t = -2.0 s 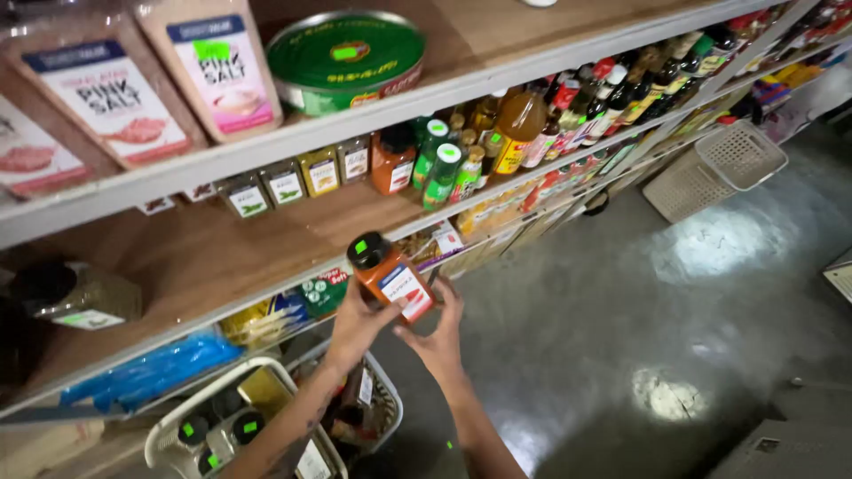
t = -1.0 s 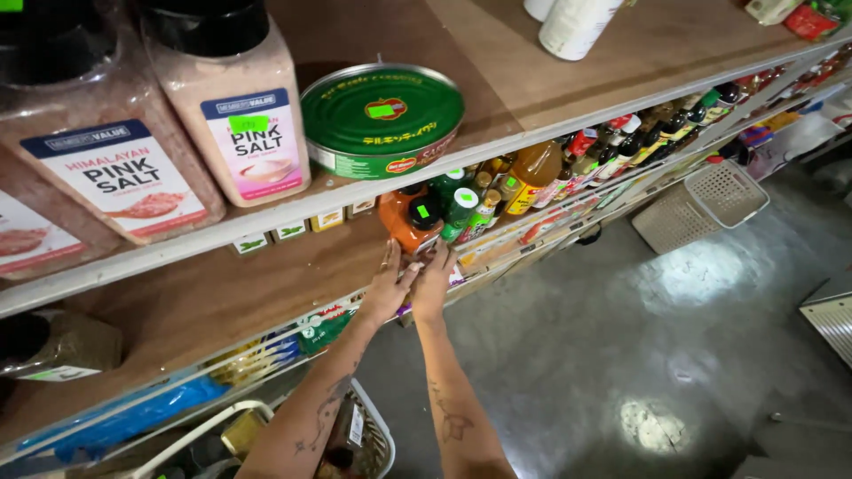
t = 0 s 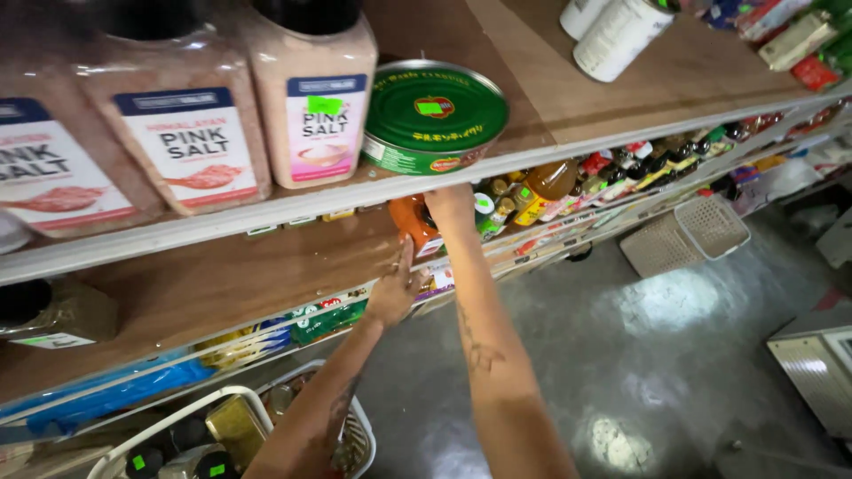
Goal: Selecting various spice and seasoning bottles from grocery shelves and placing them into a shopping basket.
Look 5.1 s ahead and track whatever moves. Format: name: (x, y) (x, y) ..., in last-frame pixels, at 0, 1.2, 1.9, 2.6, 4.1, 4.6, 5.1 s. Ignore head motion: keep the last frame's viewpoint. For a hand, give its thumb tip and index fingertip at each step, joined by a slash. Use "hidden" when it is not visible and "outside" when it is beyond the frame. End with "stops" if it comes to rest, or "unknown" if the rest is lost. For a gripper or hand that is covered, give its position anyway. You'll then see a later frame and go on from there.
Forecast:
orange spice jar with black lid: (422, 229) (425, 231) (417, 233) (404, 234) (426, 235) (418, 236) (428, 216)
left hand: (425, 273)/(404, 236) (423, 272)/(403, 244) (341, 259)/(337, 239) (352, 274)/(351, 255) (385, 217)/(387, 210) (412, 268)/(401, 242) (245, 406)/(238, 403)
right hand: (424, 179)/(430, 163) (429, 229)/(436, 194) (390, 176)/(396, 156) (409, 190)/(414, 169) (441, 162)/(446, 142) (429, 232)/(434, 201) (351, 357)/(350, 347)

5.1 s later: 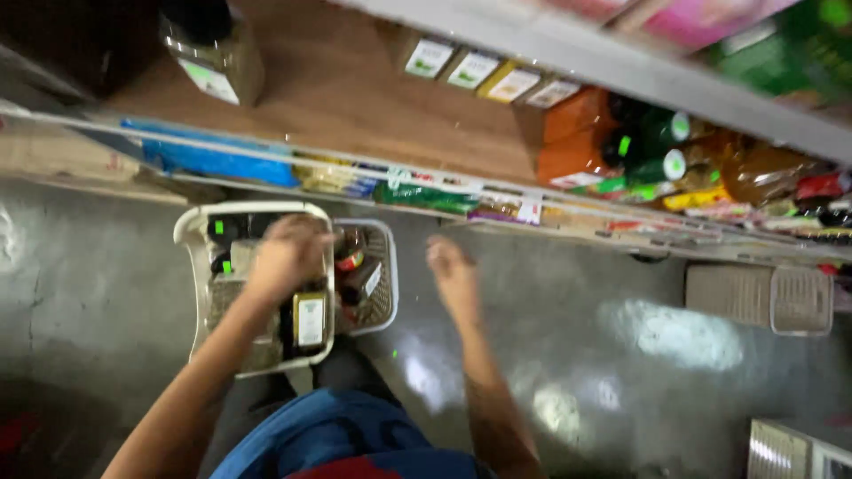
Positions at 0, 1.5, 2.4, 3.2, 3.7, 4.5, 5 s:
dried herb jar with black lid: hidden (469, 293) (550, 145) (555, 141) (554, 137) (545, 108) (545, 108)
left hand: (329, 244)/(322, 237) (398, 321)/(396, 289) (510, 175)/(499, 129) (509, 170)/(522, 137) (518, 177)/(529, 152) (488, 188)/(501, 163) (199, 243)/(205, 227)
right hand: (433, 254)/(435, 244) (469, 295)/(499, 287) (518, 192)/(537, 176) (510, 182)/(547, 157) (510, 182)/(544, 150) (497, 182)/(515, 154) (346, 282)/(343, 265)

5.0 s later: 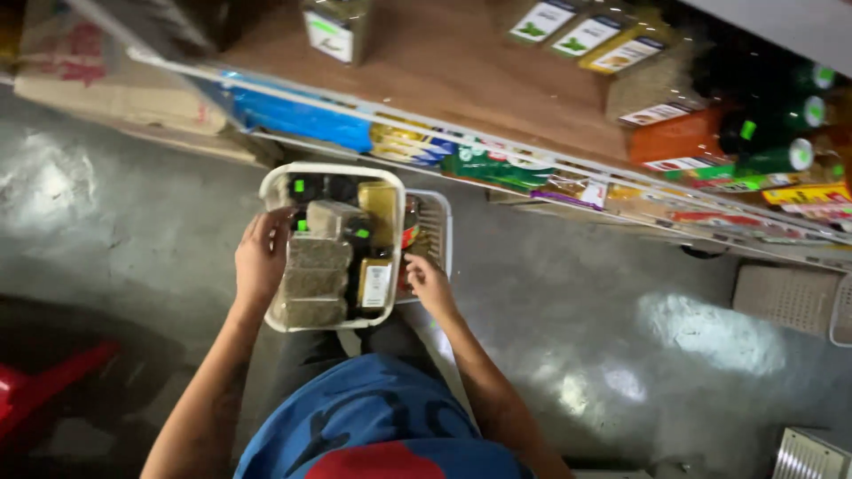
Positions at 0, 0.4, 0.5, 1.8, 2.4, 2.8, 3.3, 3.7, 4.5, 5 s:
dried herb jar with green-stickered black lid: (338, 222) (311, 214) (309, 215) (678, 209) (664, 181) (665, 176) (661, 170) stops
yellow spice jar with black lid: (378, 213) (378, 213) (378, 213) (378, 213) (378, 213) (378, 213) (378, 213) (378, 213) (384, 266) (598, 217)
left hand: (291, 230)/(296, 216) (296, 254)/(284, 219) (299, 257)/(288, 218) (577, 222)/(600, 167) (577, 193)/(588, 157) (580, 192)/(593, 155) (579, 185)/(599, 145) (397, 215)/(407, 197) (352, 299)/(377, 231) (542, 240)/(561, 167)
right hand: (411, 270)/(409, 253) (338, 246)/(356, 205) (337, 241)/(354, 204) (610, 211)/(678, 189) (605, 208)/(638, 204) (597, 209)/(625, 195) (590, 196)/(615, 179) (472, 236)/(484, 216) (389, 286)/(401, 236) (551, 251)/(658, 204)

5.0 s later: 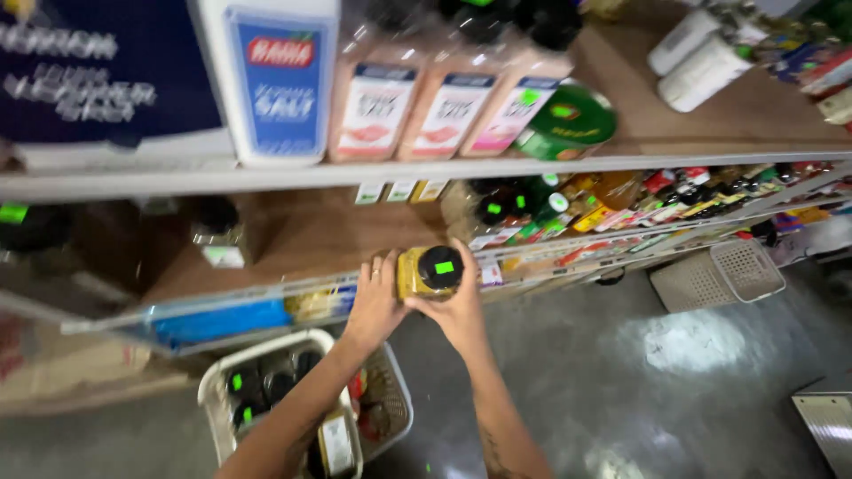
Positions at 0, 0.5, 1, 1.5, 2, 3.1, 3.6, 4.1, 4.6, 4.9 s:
yellow spice jar with black lid: (429, 271) (424, 247) (426, 241) (418, 241) (412, 242) (420, 202) stops
yellow spice jar with black lid: (335, 444) hidden hidden hidden hidden (318, 434) (383, 344) (444, 246) (440, 240) (440, 238)
left hand: (413, 306)/(394, 253) (410, 271)/(395, 234) (405, 257)/(399, 245) (404, 257)/(402, 240) (406, 251)/(400, 237) (287, 456)/(292, 441) (380, 366)/(376, 312) (440, 269)/(413, 230) (425, 268)/(405, 238) (426, 267)/(406, 237)
right hand: (405, 305)/(451, 248) (412, 274)/(449, 246) (413, 278)/(433, 247) (409, 270)/(430, 237) (406, 265)/(423, 234) (315, 427)/(323, 401) (405, 317)/(395, 306) (436, 281)/(445, 264) (432, 292)/(444, 263) (431, 290)/(443, 262)

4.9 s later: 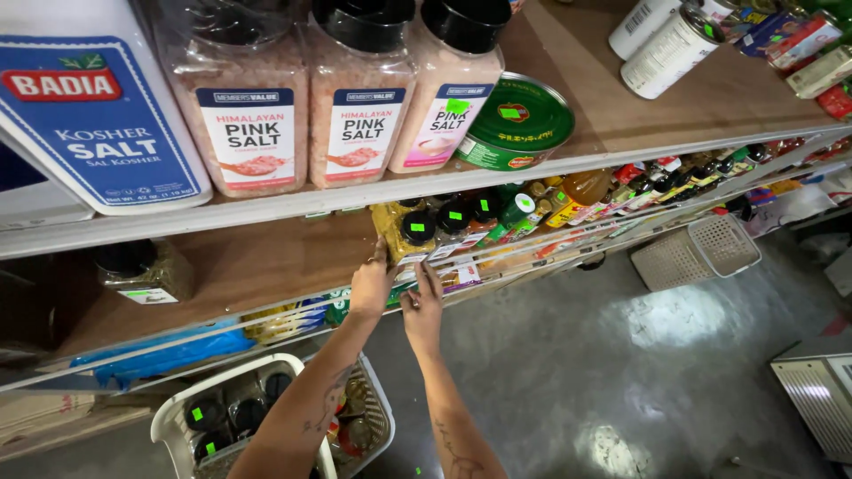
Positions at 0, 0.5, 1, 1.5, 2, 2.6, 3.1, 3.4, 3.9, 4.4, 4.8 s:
basil jar with black lid: (220, 442) (220, 442) (220, 442) (220, 442) (220, 442) (220, 442) (220, 442) (261, 417) (240, 405) (244, 452) (245, 428)
white plastic basket of spice jars: (237, 420) (237, 420) (237, 420) (256, 436) (268, 444) (269, 438) (257, 440) stops
left hand: (401, 266)/(378, 235) (395, 271)/(375, 237) (170, 429)/(154, 412) outside outside outside (180, 341)/(182, 337) (251, 441)/(226, 427) (218, 427)/(204, 412) (196, 431)/(222, 423) (243, 440)/(240, 394)
right hand: (406, 292)/(418, 261) (400, 297)/(413, 265) (337, 411)/(337, 386) (333, 441)/(335, 415) (342, 446)/(335, 418) (348, 434)/(350, 417) (253, 315)/(252, 307) (289, 407)/(297, 386) (289, 403)/(301, 375) outside/(254, 395) (252, 427)/(269, 371)

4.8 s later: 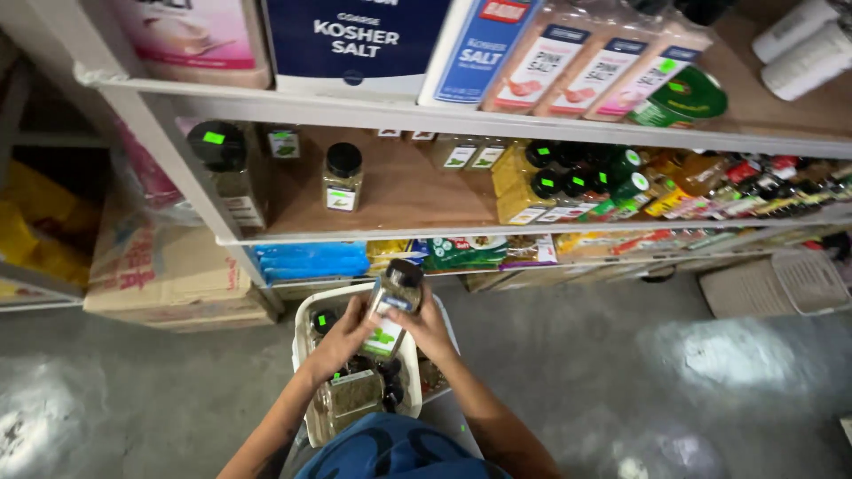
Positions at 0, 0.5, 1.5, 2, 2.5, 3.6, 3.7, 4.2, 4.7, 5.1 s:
basil jar with black lid: (391, 307) (396, 293) (478, 193) (491, 192) (490, 204) stops
left hand: (380, 322)/(372, 294) (403, 321)/(376, 285) (469, 228)/(448, 194) (474, 220)/(459, 188) (470, 221)/(464, 195) (474, 222)/(465, 184) (473, 222)/(463, 184) (481, 211)/(462, 183) (484, 208)/(471, 190) (504, 212)/(474, 188)
right hand: (388, 314)/(402, 278) (401, 292)/(417, 259) (472, 231)/(492, 207) (473, 240)/(497, 213) (472, 239)/(497, 210) (472, 239)/(505, 204) (472, 240)/(504, 205) (470, 241)/(499, 207) stops

